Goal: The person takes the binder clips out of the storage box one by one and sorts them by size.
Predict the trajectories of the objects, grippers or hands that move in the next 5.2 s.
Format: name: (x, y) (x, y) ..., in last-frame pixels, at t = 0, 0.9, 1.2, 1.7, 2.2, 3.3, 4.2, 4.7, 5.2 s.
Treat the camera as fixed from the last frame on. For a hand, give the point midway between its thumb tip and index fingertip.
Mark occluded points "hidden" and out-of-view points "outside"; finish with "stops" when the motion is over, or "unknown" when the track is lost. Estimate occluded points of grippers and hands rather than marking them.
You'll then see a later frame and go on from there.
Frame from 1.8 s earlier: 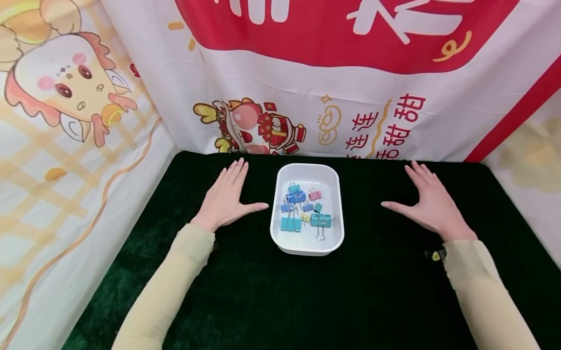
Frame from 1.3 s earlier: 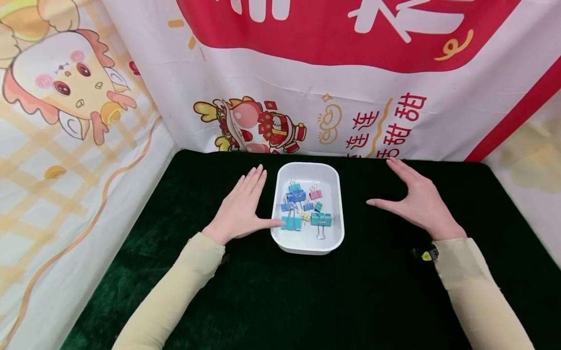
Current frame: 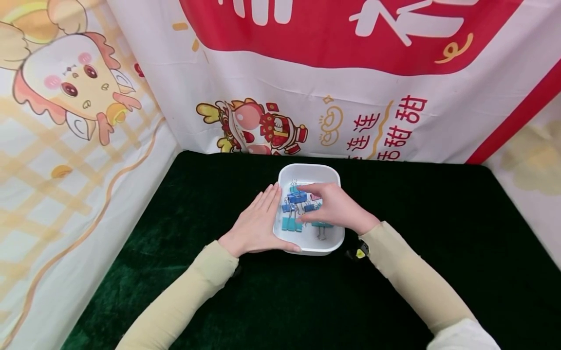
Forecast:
large teal binder clip: (292, 225) (292, 225) (292, 225) (295, 228) (297, 226) (325, 187) (374, 191) stops
right hand: (292, 204) (288, 208) (287, 210) (291, 216) (295, 219) (325, 178) (373, 175) (370, 178) (366, 179)

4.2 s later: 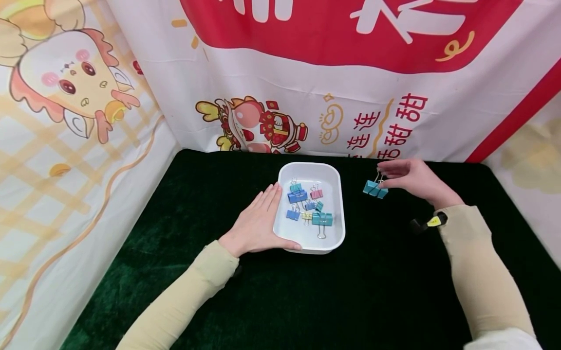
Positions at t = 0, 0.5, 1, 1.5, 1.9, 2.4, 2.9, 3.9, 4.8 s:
right hand: (373, 174) (370, 177) (366, 178) (369, 162) (367, 146) (346, 157) (327, 185) (313, 219) (311, 211)

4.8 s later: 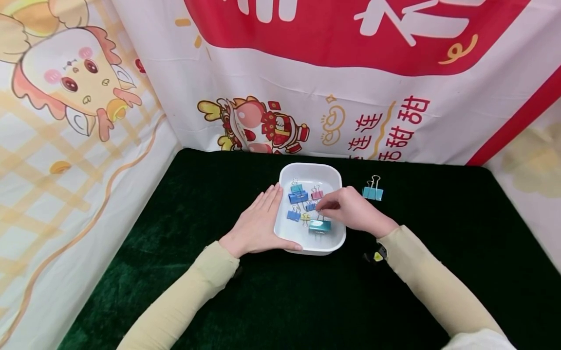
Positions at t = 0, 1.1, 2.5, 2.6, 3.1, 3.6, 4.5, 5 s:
large teal binder clip: (320, 226) (310, 224) (362, 178) (371, 175) (409, 179) (413, 187) (404, 195) (404, 196)
right hand: (313, 212) (303, 216) (361, 171) (371, 169) (412, 163) (415, 173) (399, 178) (403, 159)

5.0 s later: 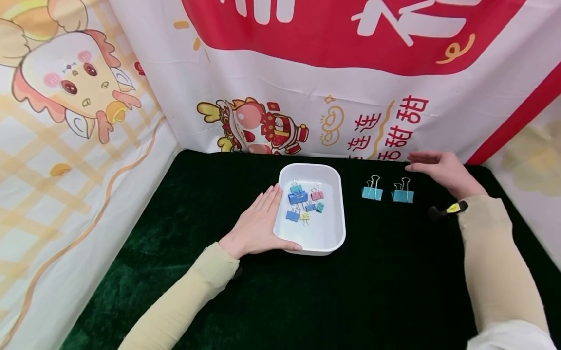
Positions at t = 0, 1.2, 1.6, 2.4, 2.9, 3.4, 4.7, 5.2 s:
right hand: (402, 158) (335, 174) (313, 188) (297, 197) (297, 198) (298, 194) (294, 189) (292, 193)

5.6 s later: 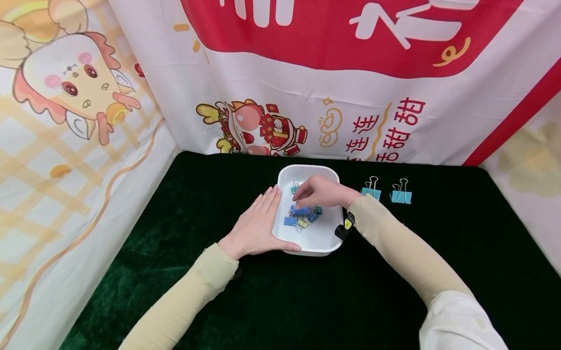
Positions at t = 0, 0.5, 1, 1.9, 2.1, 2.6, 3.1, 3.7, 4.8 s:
large blue binder clip: (301, 211) (301, 211) (303, 196) (401, 172) (415, 178) (436, 195) (433, 199) stops
right hand: (290, 203) (291, 197) (301, 191) (406, 163) (420, 167) (437, 181) (430, 183) (430, 181) (368, 156)

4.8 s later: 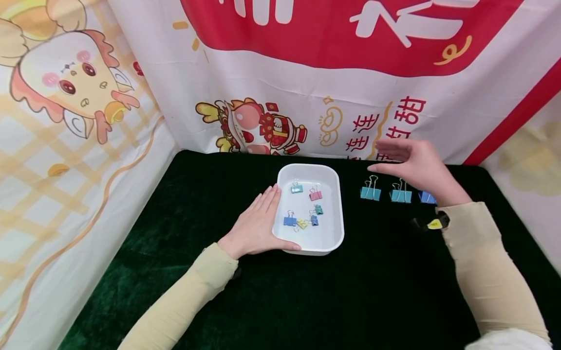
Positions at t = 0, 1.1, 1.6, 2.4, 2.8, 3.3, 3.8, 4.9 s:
medium blue binder clip: (290, 222) (290, 222) (290, 222) (289, 222) (289, 221) (293, 210) (311, 195) (376, 195)
right hand: (368, 155) (293, 179) (286, 191) (283, 211) (286, 213) (291, 203) (310, 191) (374, 186)

